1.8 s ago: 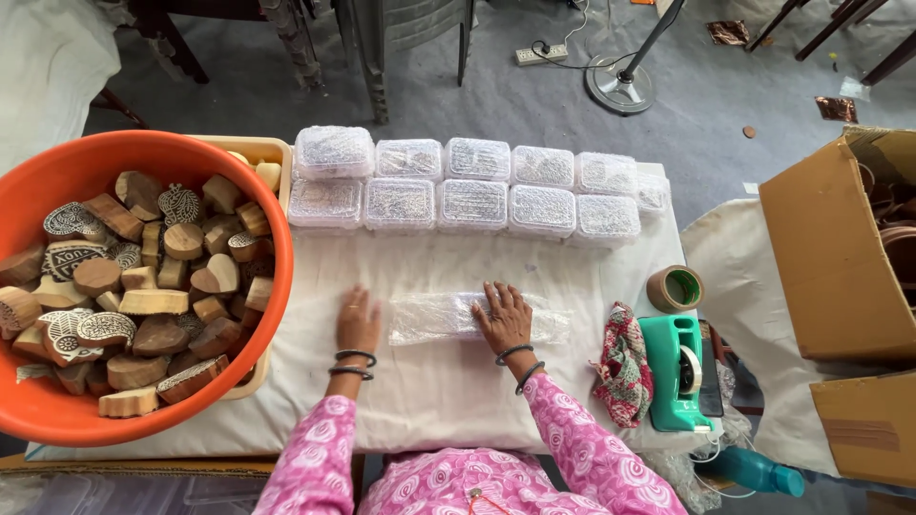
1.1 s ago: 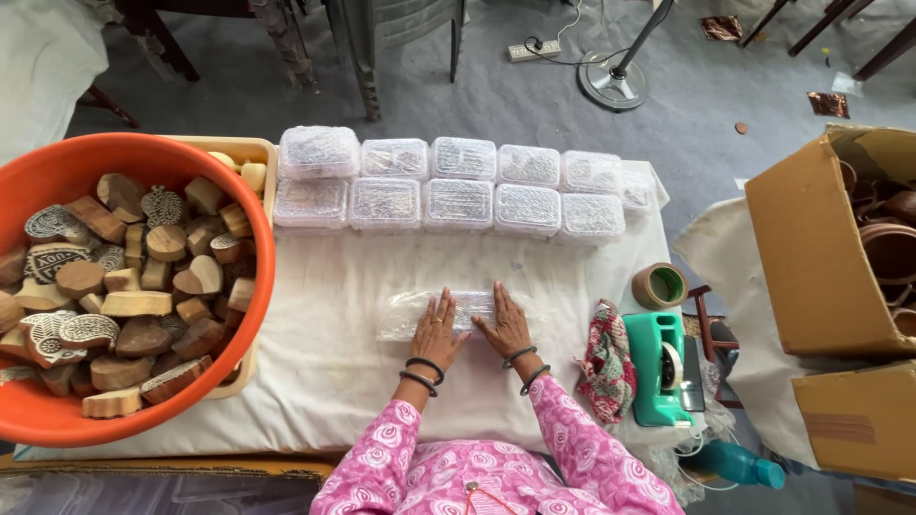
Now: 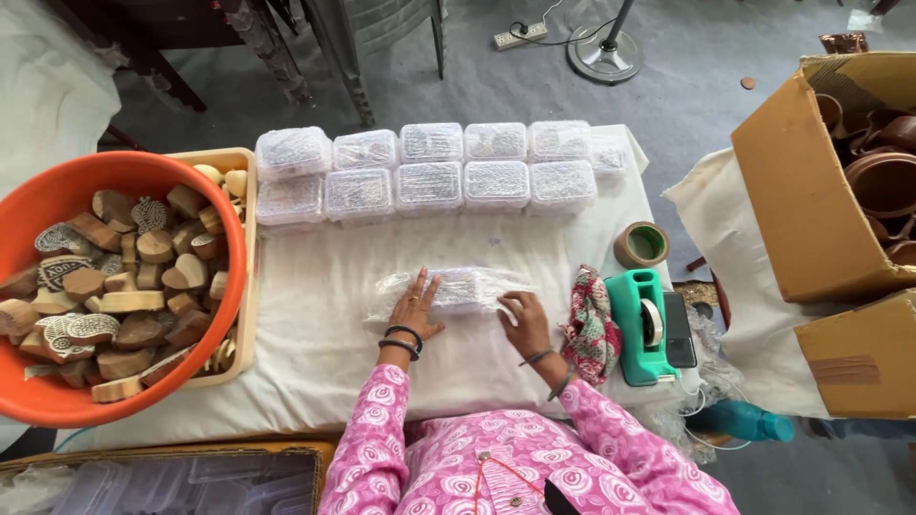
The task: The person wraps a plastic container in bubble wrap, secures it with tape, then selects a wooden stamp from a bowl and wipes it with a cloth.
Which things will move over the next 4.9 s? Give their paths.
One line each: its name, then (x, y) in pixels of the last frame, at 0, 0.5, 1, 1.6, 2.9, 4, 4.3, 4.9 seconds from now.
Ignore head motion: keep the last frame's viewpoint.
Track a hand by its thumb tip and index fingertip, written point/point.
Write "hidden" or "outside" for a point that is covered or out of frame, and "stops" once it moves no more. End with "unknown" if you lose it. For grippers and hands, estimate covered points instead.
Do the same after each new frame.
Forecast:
bubble-wrapped plastic container: (454, 290) (452, 290) (450, 290) (450, 291) (445, 292) (440, 289) (430, 290) (427, 291)
left hand: (443, 327)/(436, 274) (437, 326)/(442, 275) (438, 325)/(442, 274) (442, 326)/(440, 275) (440, 322)/(449, 281) (439, 300)/(435, 275) (377, 283)/(367, 275) (390, 293)/(375, 277)
right hand: (499, 311)/(500, 296) (452, 304)/(444, 292) (450, 303)/(449, 300) (464, 297)/(470, 294) (452, 275)/(460, 267) (460, 298)/(460, 279) (446, 290)/(445, 276) (416, 288)/(413, 267)

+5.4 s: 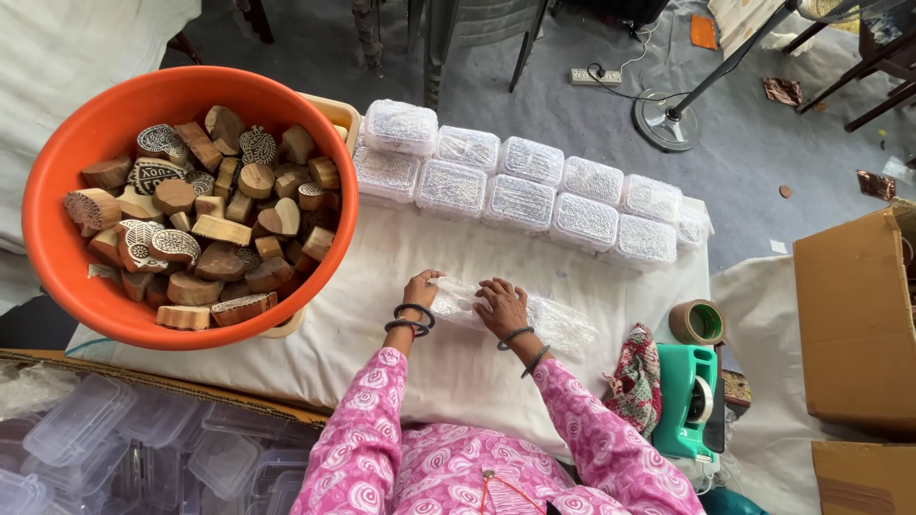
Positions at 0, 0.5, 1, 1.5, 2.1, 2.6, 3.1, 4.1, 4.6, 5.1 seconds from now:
bubble-wrapped plastic container: (484, 308) (491, 314) (505, 316) (516, 317) stops
left hand: (435, 289)/(443, 275) (448, 297)/(454, 288) (457, 296)/(465, 291) (491, 300)/(494, 295) (491, 326)/(476, 292) (504, 339)/(500, 299) (510, 332)/(509, 297) (509, 326)/(519, 300) (518, 345)/(550, 311) (514, 334)/(547, 311)
right hand: (472, 305)/(476, 295) (472, 316)/(475, 306) (499, 311)/(507, 295) (493, 323)/(503, 295) (510, 312)/(511, 305) (509, 311)/(514, 300) (525, 319)/(525, 300) (554, 319)/(558, 303) (548, 318)/(552, 298) (554, 325)/(563, 313)

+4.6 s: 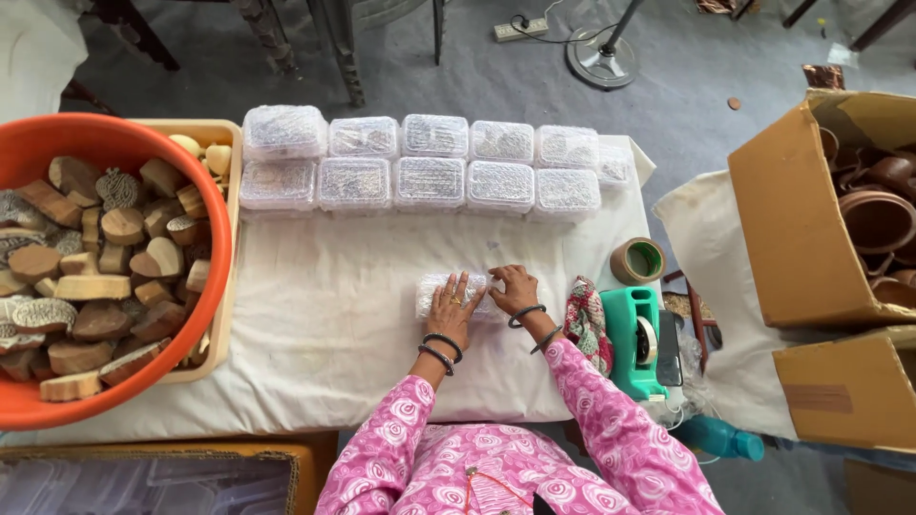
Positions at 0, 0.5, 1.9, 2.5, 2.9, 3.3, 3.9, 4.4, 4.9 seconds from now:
left hand: (460, 326)/(484, 285) (457, 315)/(483, 285) (487, 334)/(488, 288) (490, 333)/(491, 286) (489, 335)/(488, 290) (491, 332)/(489, 289) (478, 303)/(457, 263) (465, 284)/(455, 262) (456, 289)/(441, 258)
right hand: (489, 291)/(490, 271) (495, 297)/(503, 282) (493, 309)/(495, 274) (499, 312)/(494, 298) (504, 305)/(534, 285) (512, 289)/(516, 284) (496, 284)/(497, 275) (484, 298)/(489, 275) (502, 293)/(498, 274)

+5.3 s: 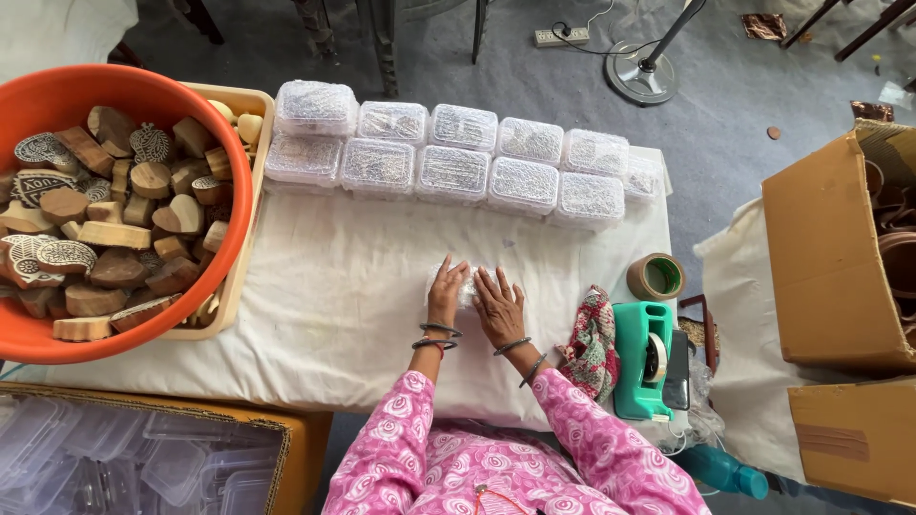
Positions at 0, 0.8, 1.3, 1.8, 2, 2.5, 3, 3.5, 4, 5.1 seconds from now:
left hand: (462, 276)/(450, 252) (454, 304)/(455, 287) (461, 309)/(459, 286) (462, 306)/(461, 282) (462, 306)/(461, 284) (462, 304)/(462, 281) (462, 308)/(461, 286) (461, 312)/(460, 290) (457, 307)/(458, 289) (452, 315)/(456, 292)
right hand: (474, 298)/(475, 273) (468, 298)/(470, 273) (469, 301)/(472, 275) (482, 294)/(489, 267) (479, 290)/(486, 261) (470, 273)/(474, 264) (464, 306)/(460, 280) (463, 301)/(461, 272) (572, 324)/(565, 324) (657, 388)/(655, 391)

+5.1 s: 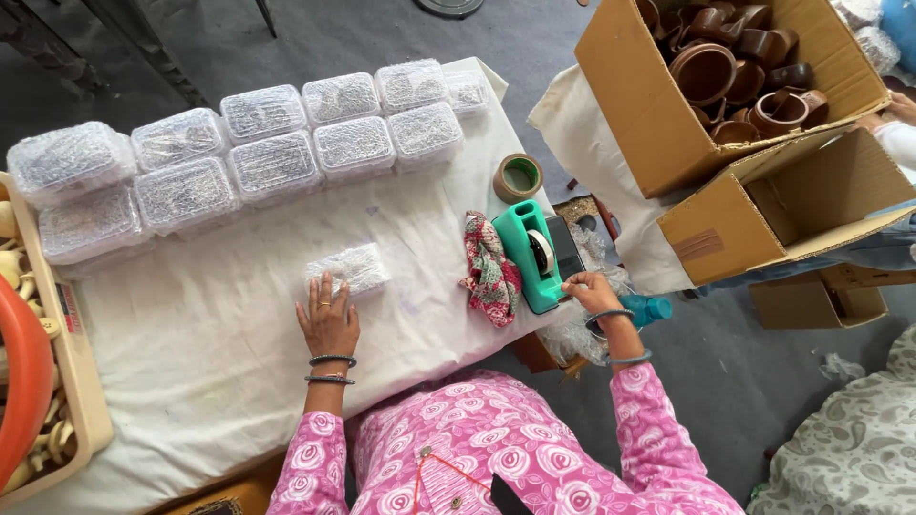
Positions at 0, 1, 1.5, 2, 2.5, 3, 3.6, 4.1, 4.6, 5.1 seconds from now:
bubble-wrapped plastic container: (348, 272) (356, 280) (357, 273) (353, 277) (353, 275) (366, 273) (366, 270) (358, 264) (367, 265) (366, 270)
strip of clear tape: (560, 286) (485, 299) (352, 272) (354, 278) hidden hidden hidden hidden hidden hidden
left hand: (353, 308)/(347, 284) (360, 312)/(352, 285) (357, 309)/(356, 287) (348, 314)/(351, 286) (346, 311)/(350, 284) (320, 282)/(324, 275) (352, 284)/(329, 277) (340, 284)/(339, 284) (350, 280)/(324, 270) (348, 284)/(331, 274)
right hand: (562, 287)/(563, 290) (494, 304)/(498, 304) (351, 269)/(360, 265) (358, 275)/(365, 269) (366, 271)/(397, 247) (379, 269)/(399, 245) (368, 278)/(401, 239) (397, 289)/(388, 260) (388, 265)/(406, 246) (387, 270)/(392, 270)

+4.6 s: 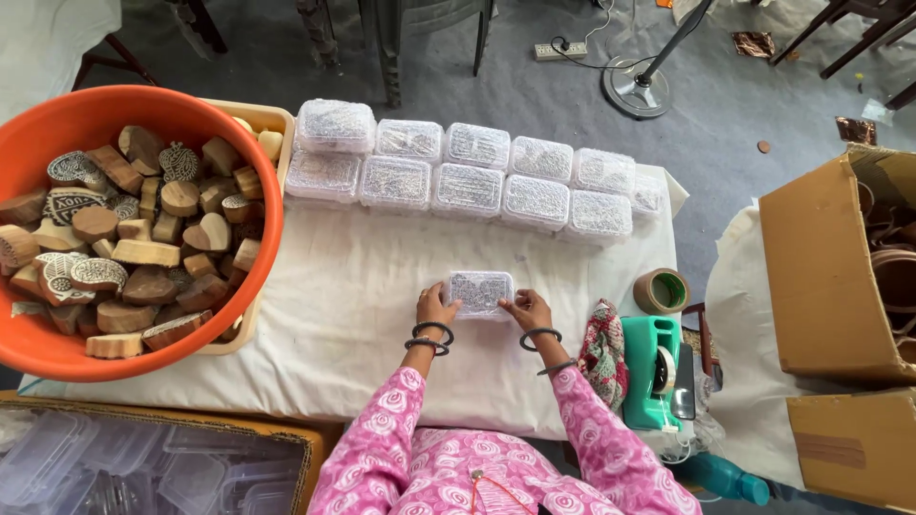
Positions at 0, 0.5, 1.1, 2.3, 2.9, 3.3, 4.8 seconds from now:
bubble-wrapped plastic container: (479, 293) (513, 300) (512, 312) (665, 203) (677, 187) (678, 202) (708, 215)
left hand: (460, 299)/(441, 281) (458, 302)/(446, 287) (435, 328)/(421, 312) (397, 329)/(403, 329) (406, 326)/(412, 329) (403, 328)/(410, 329) outside
right hand: (499, 301)/(519, 291) (498, 306)/(498, 307) (484, 327)/(486, 334) (664, 234)/(664, 241) (633, 233)/(646, 218) (608, 240)/(619, 229) (541, 319)/(544, 317)

